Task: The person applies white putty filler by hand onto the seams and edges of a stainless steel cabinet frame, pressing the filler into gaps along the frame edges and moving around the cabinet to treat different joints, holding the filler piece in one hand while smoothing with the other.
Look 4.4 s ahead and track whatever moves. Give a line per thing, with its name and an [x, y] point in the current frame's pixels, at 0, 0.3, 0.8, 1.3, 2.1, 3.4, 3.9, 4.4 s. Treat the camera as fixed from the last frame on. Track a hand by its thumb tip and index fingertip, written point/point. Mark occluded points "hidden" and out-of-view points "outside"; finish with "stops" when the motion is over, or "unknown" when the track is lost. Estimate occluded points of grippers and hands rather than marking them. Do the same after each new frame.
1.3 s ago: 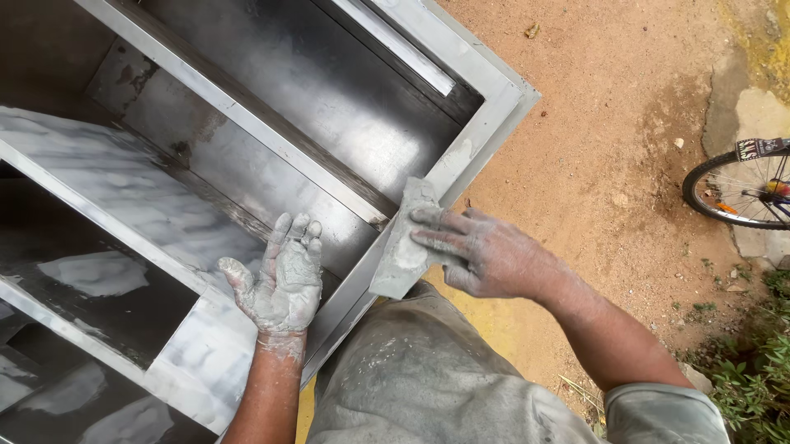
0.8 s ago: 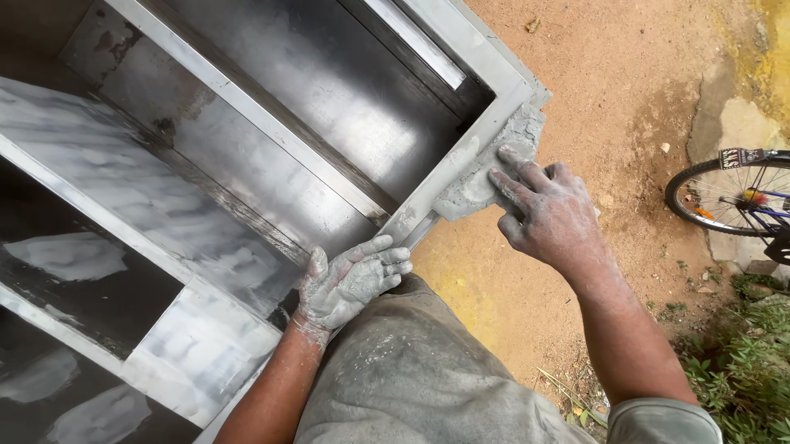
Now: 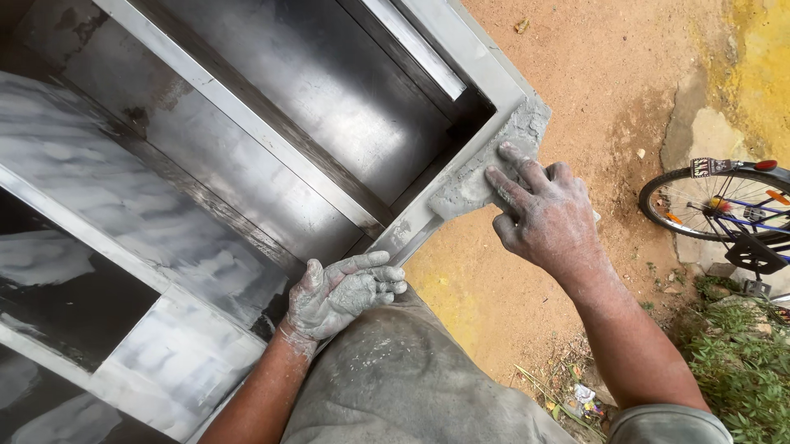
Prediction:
flat grey putty-coated sheet: [491, 160] [488, 149] [508, 253] [478, 319] outside hidden outside outside
left hand: [308, 259]/[389, 256] [308, 260]/[386, 255] [319, 249]/[395, 241] [439, 361]/[437, 278] outside outside outside outside
right hand: [510, 221]/[491, 176] [502, 206]/[484, 159] [524, 289]/[510, 248] [493, 320]/[446, 296] outside outside outside outside

